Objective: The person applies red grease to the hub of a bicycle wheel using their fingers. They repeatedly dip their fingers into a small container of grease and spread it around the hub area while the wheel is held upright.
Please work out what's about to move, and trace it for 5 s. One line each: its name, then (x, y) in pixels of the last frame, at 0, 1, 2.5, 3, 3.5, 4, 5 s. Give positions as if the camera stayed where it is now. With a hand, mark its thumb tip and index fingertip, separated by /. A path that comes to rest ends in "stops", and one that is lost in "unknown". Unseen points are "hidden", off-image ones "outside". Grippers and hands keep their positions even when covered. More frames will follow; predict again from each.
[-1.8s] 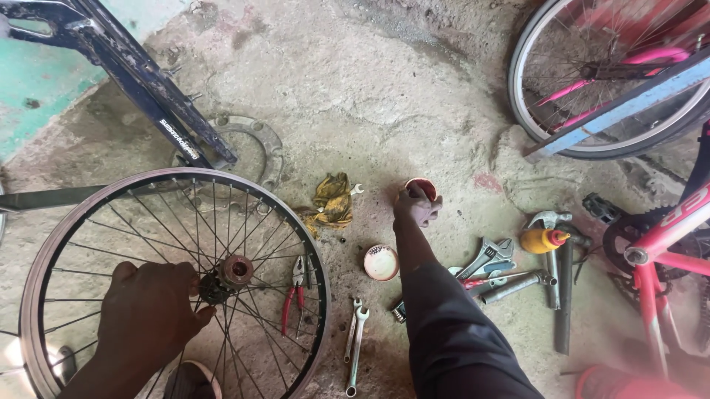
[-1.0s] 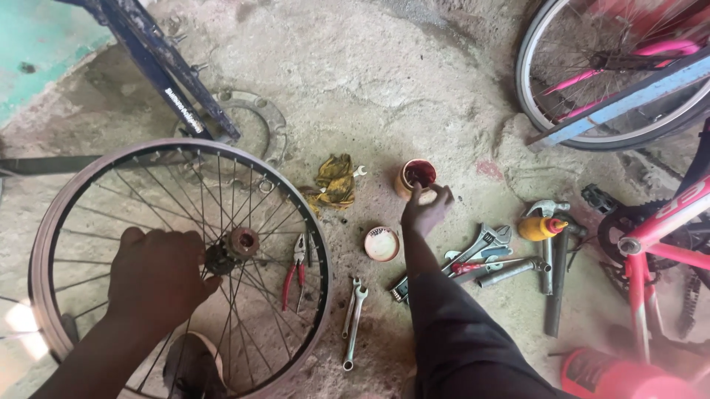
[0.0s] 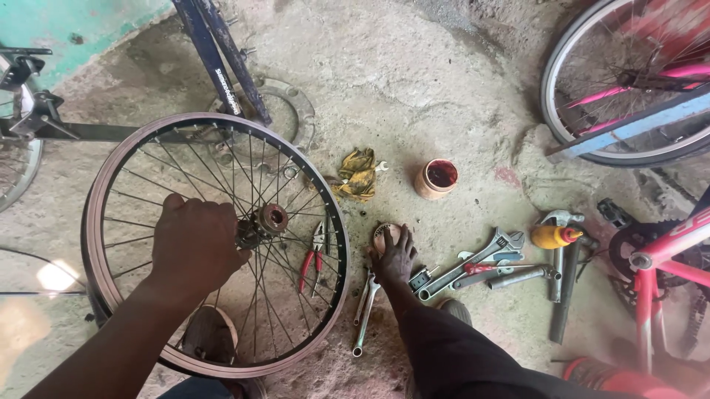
bicycle wheel with silver and black rim, no tire: (231, 239) (247, 222) (276, 187) (261, 206) (255, 215) (255, 218) (247, 220)
left hand: (248, 251)/(223, 240) (245, 238)/(227, 221) (265, 246)/(230, 211) (239, 228)/(232, 199) (225, 231)/(229, 208) (212, 244)/(230, 220) (194, 237)/(218, 217)
right hand: (367, 249)/(386, 229) (403, 214)/(412, 221) (354, 254)/(350, 245) (336, 243)/(331, 238) (313, 272)/(317, 239) (304, 286)/(310, 240) (307, 291)/(303, 224)

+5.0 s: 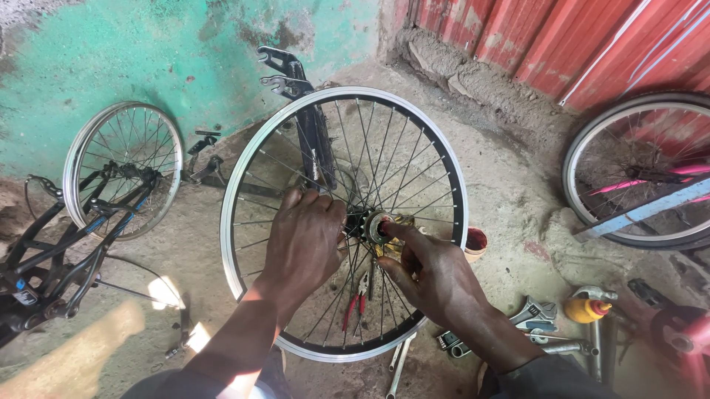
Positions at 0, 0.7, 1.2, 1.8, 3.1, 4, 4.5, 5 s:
bicycle wheel with silver and black rim, no tire: (349, 224) (352, 229) (354, 228) (354, 228) (355, 229) (357, 225) (343, 177) (279, 168)
left hand: (320, 229)/(334, 221) (337, 244)/(338, 225) (345, 242)/(341, 223) (343, 241)/(340, 224) (341, 248)/(341, 227) (346, 248)/(342, 224) (333, 209)/(318, 203) (317, 184)/(306, 198)
right hand: (384, 261)/(384, 224) (380, 266)/(379, 237) (383, 267)/(384, 239) (388, 265)/(384, 237) (386, 267)/(388, 243) (384, 266)/(384, 243) (507, 197)/(516, 187) (478, 206)/(472, 200)

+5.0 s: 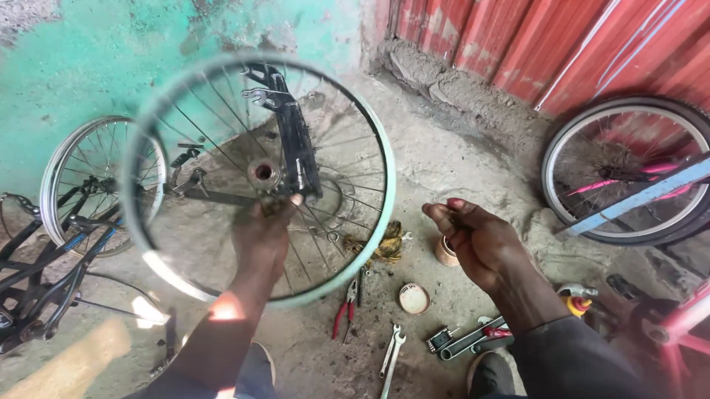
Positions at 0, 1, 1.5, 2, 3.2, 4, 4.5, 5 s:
bicycle wheel with silver and black rim, no tire: (261, 180) (260, 185) (314, 187) (334, 200) (344, 208) (340, 209) (369, 239) (314, 241)
left hand: (299, 194)/(289, 208) (288, 201)/(290, 211) (332, 221)/(322, 227) (340, 238)/(326, 226) (343, 252)/(335, 232) (349, 243)/(336, 236) (326, 249)/(331, 199) (328, 248)/(311, 237)
right hand: (457, 210)/(451, 205) (406, 238)/(398, 233) (376, 232)/(377, 232) (365, 250)/(366, 232) (357, 258)/(363, 233) (365, 255)/(417, 209) (390, 259)/(407, 212) (468, 193)/(488, 176)

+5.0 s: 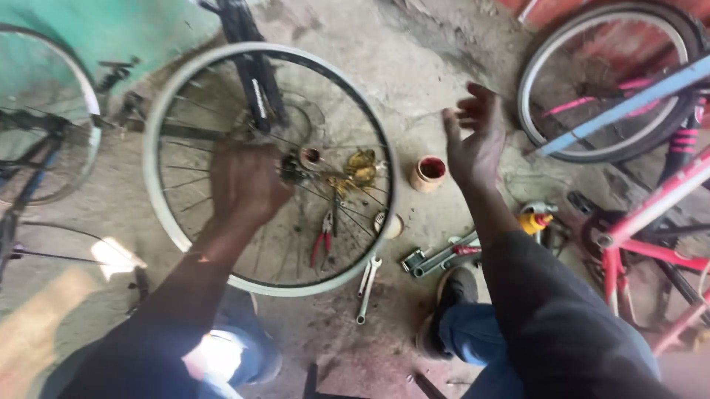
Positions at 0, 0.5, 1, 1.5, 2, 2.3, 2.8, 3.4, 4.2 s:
bicycle wheel with silver and black rim, no tire: (280, 170) (260, 165) (255, 172) (249, 174) (253, 177) (249, 178) (244, 178) (253, 170) (274, 179)
left hand: (295, 176)/(275, 166) (283, 185)/(258, 172) (277, 194)/(256, 180) (280, 195)/(259, 178) (283, 197)/(262, 181) (279, 196)/(257, 182) (275, 194)/(253, 178) (269, 182)/(251, 170) (287, 191)/(266, 176)
right hand: (448, 108)/(471, 86) (380, 234)/(390, 220) (382, 229)/(389, 219) (389, 235)/(390, 227) (382, 229)/(385, 226) (387, 224)/(390, 228) (405, 217)/(393, 227) (412, 132)/(413, 134) (343, 160)/(337, 149)

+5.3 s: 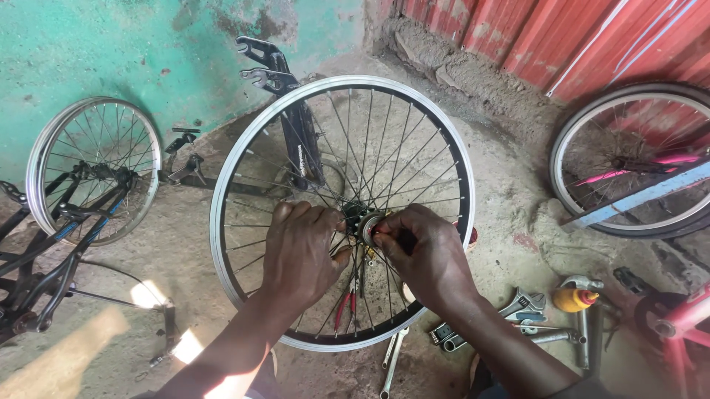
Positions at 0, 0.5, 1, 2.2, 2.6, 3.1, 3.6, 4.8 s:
bicycle wheel with silver and black rim, no tire: (347, 214) (349, 214) (346, 210) (347, 206) (349, 206) (349, 205) (341, 194) (351, 192)
left hand: (347, 253)/(339, 229) (349, 255)/(340, 230) (347, 249)/(338, 228) (347, 247)/(338, 226) (351, 249)/(340, 227) (348, 252)/(338, 229) (345, 240)/(325, 221) (342, 250)/(326, 222)
right hand: (378, 239)/(380, 232) (375, 248)/(375, 227) (369, 254)/(370, 229) (370, 258)/(376, 224) (366, 259)/(372, 232) (359, 263)/(366, 237) (374, 261)/(377, 233) (359, 275)/(362, 235)

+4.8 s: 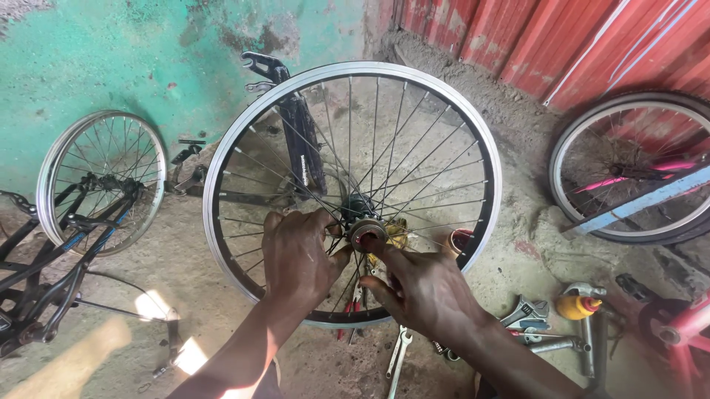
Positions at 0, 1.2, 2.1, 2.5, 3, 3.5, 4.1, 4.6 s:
bicycle wheel with silver and black rim, no tire: (354, 201) (363, 257) (338, 249) (340, 251) (302, 240) (309, 246) (304, 247) (301, 247)
left hand: (346, 258)/(330, 230) (347, 269)/(339, 257) (355, 272)/(341, 267) (353, 270)/(340, 267) (319, 258)/(302, 250) (332, 258)/(314, 252) (326, 257)/(311, 250) (320, 250)/(308, 251)
right hand: (363, 281)/(366, 242) (398, 278)/(405, 231) (451, 265)/(462, 245) (453, 265)/(470, 247) (429, 287)/(429, 280) (409, 306)/(411, 294) (411, 302)/(411, 298) (418, 301)/(419, 297)

